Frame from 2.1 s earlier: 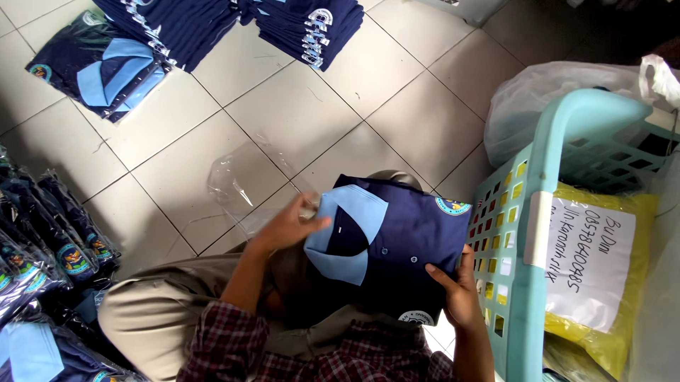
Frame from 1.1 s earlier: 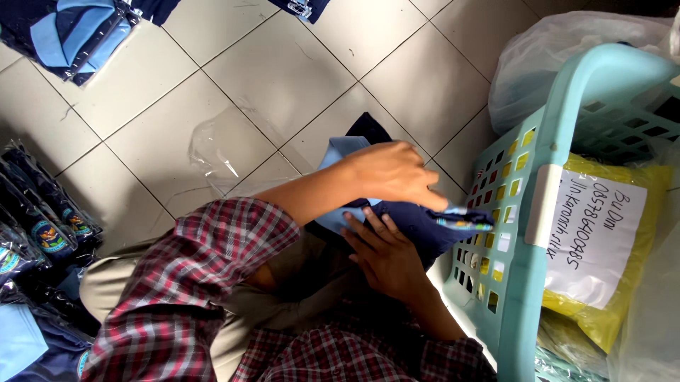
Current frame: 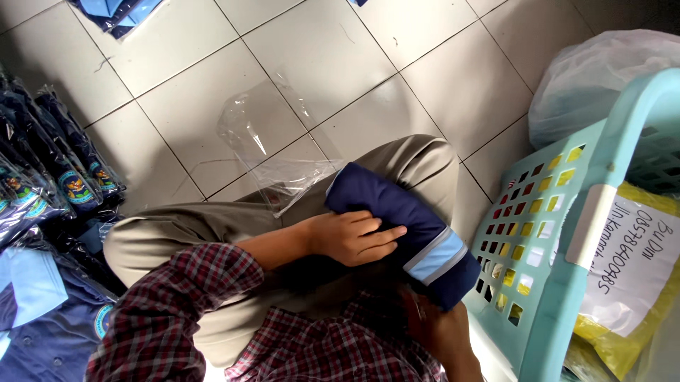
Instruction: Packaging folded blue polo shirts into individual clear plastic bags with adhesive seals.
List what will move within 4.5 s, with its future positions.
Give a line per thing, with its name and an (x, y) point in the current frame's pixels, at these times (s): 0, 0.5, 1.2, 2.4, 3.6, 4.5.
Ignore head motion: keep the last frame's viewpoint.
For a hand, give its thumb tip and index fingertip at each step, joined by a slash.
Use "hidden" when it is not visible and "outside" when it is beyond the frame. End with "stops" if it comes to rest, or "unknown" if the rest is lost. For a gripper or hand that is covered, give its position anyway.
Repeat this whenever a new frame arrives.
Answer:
navy polo shirt with light blue collar: (402, 228) (322, 233) (406, 219) (267, 181) (249, 170) (251, 178)
clear plastic bag: (274, 143) (274, 143) (263, 137) (197, 116) (201, 113) (203, 98)
left hand: (387, 249)/(392, 244) (339, 236)/(336, 243) (297, 196)/(298, 182) (198, 132)/(196, 133) (211, 146)/(220, 135) (178, 120)/(181, 115)
right hand: (402, 344)/(402, 334) (337, 259)/(361, 210) (409, 230)/(410, 219) (279, 183)/(257, 158) (254, 177)/(252, 174) (266, 183)/(253, 173)

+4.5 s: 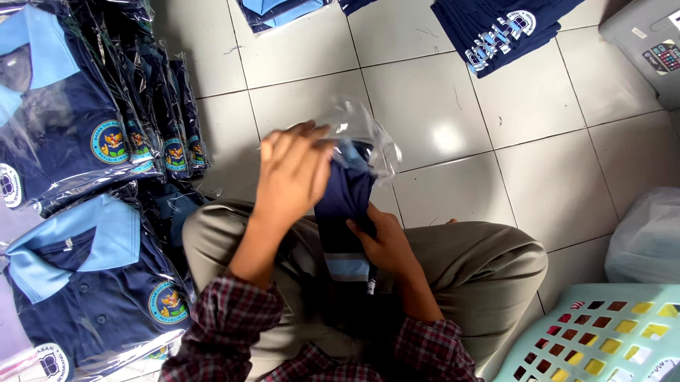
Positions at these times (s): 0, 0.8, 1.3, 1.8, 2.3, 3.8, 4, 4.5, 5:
navy polo shirt with light blue collar: (345, 212) (362, 209) (350, 228) (362, 224) (337, 265) (348, 222) (351, 220) (349, 225) (354, 215)
clear plastic bag: (356, 138) (331, 128) (332, 138) (326, 145) (324, 163) (356, 167) (362, 166) (355, 164) (359, 157)
left hand: (330, 151)/(333, 148) (299, 149)/(286, 129) (289, 146)/(286, 121) (299, 160)/(287, 168) (283, 169)/(278, 172) (317, 152)/(312, 155) (321, 150)/(317, 150) (332, 119)/(329, 119) (335, 151)/(330, 119)
right hand: (357, 222)/(349, 208) (376, 223)/(370, 216) (367, 240)/(358, 226) (377, 234)/(365, 218) (366, 250)/(340, 234) (381, 238)/(352, 175) (384, 236)/(359, 177) (387, 233)/(365, 212) (392, 228)/(367, 211)

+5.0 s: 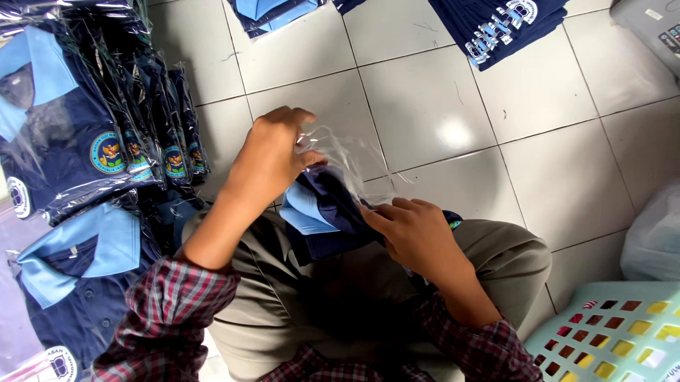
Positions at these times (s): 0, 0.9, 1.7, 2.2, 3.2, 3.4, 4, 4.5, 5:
navy polo shirt with light blue collar: (345, 218) (366, 222) (368, 209) (357, 220) (349, 218) (348, 220) (362, 213) (373, 206) (386, 196)
clear plastic bag: (345, 159) (328, 142) (294, 126) (246, 159) (317, 134) (324, 129) (375, 117) (400, 114) (428, 116)
left hand: (322, 155)/(314, 123) (326, 158)/(318, 110) (292, 172)/(319, 160) (342, 196)/(353, 195) (356, 218)/(360, 203) (350, 203)/(352, 181) (345, 191)/(352, 187) (373, 184)/(367, 185) (341, 181)/(360, 173)
right hand: (384, 229)/(358, 213) (416, 251)/(405, 237) (394, 233)/(385, 208) (369, 232)/(361, 216) (358, 229)/(349, 219) (351, 229)/(346, 226) (361, 224)/(353, 215) (369, 214)/(363, 211) (379, 213)/(380, 201)

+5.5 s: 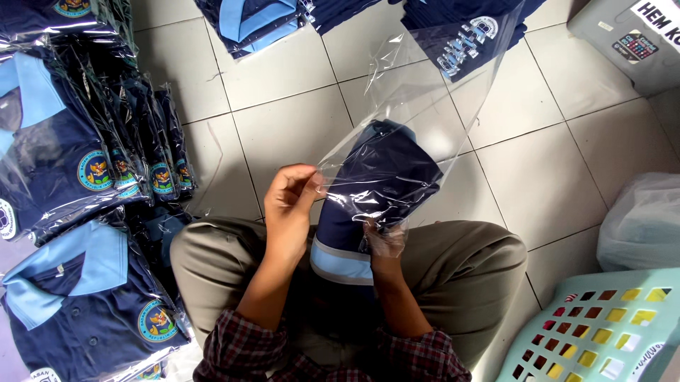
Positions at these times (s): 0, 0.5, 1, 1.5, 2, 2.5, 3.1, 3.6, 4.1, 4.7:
navy polo shirt with light blue collar: (372, 199) (383, 197) (391, 180) (376, 190) (375, 187) (379, 186) (346, 143) (342, 151) (348, 143) (353, 139)
clear plastic bag: (409, 127) (405, 150) (402, 158) (376, 165) (372, 173) (375, 186) (360, 149) (343, 153) (348, 145) (358, 145)
left hand: (318, 180)/(316, 171) (325, 247)/(339, 243) (403, 304)/(390, 265) (360, 274)/(368, 262) (357, 270)/(351, 258) (341, 290)/(343, 291) (313, 185)/(303, 179) (288, 135)/(285, 145) (312, 137)/(290, 127) (344, 219)/(350, 210)
right hand: (368, 225)/(371, 213) (379, 218)/(381, 209) (387, 199)/(393, 199) (374, 198)/(381, 189) (371, 217)/(378, 207) (372, 197)/(379, 186) (350, 161)/(352, 133) (344, 156)/(350, 133) (356, 164)/(358, 132) (362, 154)/(364, 126)

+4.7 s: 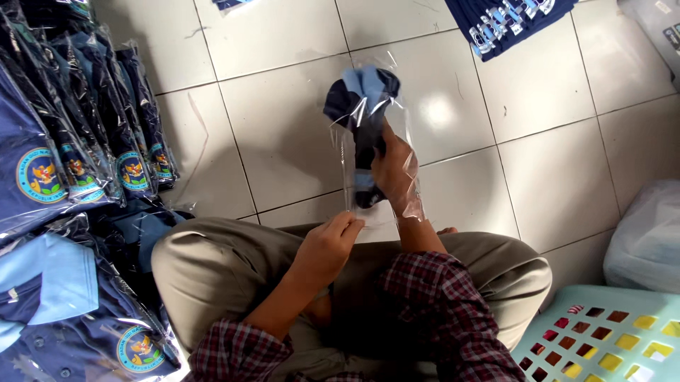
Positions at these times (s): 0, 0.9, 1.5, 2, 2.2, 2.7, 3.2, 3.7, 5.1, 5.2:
navy polo shirt with light blue collar: (364, 133) (347, 150) (344, 158) (342, 157) (345, 157) (349, 156) stops
clear plastic bag: (372, 143) (351, 155) (346, 154) (344, 154) (347, 154) stops
left hand: (352, 232)/(359, 224) (290, 144)/(293, 150) (292, 133)/(280, 147) (306, 140)/(287, 142) (305, 139)/(288, 142) (307, 144)/(287, 143) (313, 155)/(294, 149) (289, 139)/(292, 141) (284, 140)/(286, 142) (290, 136)/(287, 142)
right hand: (374, 151)/(379, 118) (358, 162)/(354, 133) (349, 163)/(362, 124) (360, 170)/(345, 152) (351, 173)/(338, 162) (349, 154)/(365, 122) (335, 147)/(340, 113) (333, 144)/(347, 105) (359, 196)/(370, 158) (372, 219)/(369, 180)

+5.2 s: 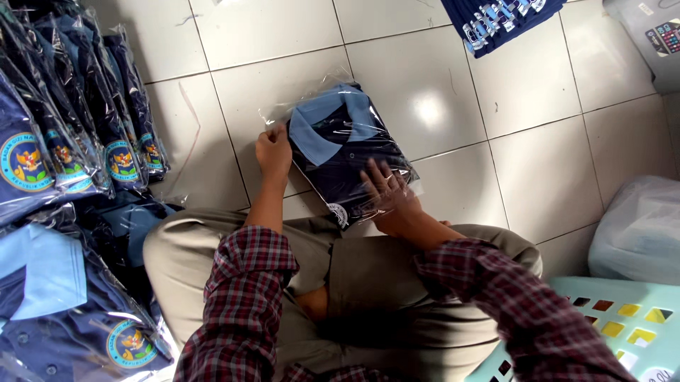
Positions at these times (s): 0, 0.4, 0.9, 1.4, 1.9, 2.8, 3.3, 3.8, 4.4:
navy polo shirt with light blue collar: (345, 152) (346, 156) (348, 159) (348, 162) (374, 200) (370, 209) (374, 211) (371, 214) (356, 202)
clear plastic bag: (343, 150) (346, 153) (349, 157) (348, 159) (378, 196) (370, 208) (375, 205) (372, 209) (357, 194)
left hand: (281, 129)/(277, 134) (309, 169)/(290, 169) (316, 176)/(297, 175) (338, 193)/(312, 184) (301, 211)/(320, 177) (332, 223)/(321, 203) (302, 198)/(298, 199) (311, 204)/(294, 207) (287, 193)/(277, 190)
right hand: (364, 213)/(361, 173) (414, 166)/(419, 160) (402, 174)/(413, 168) (399, 175)/(411, 163) (458, 166)/(437, 165) (453, 176)/(445, 171) (489, 176)/(477, 182) (454, 187)/(452, 186) (437, 185)/(435, 184)

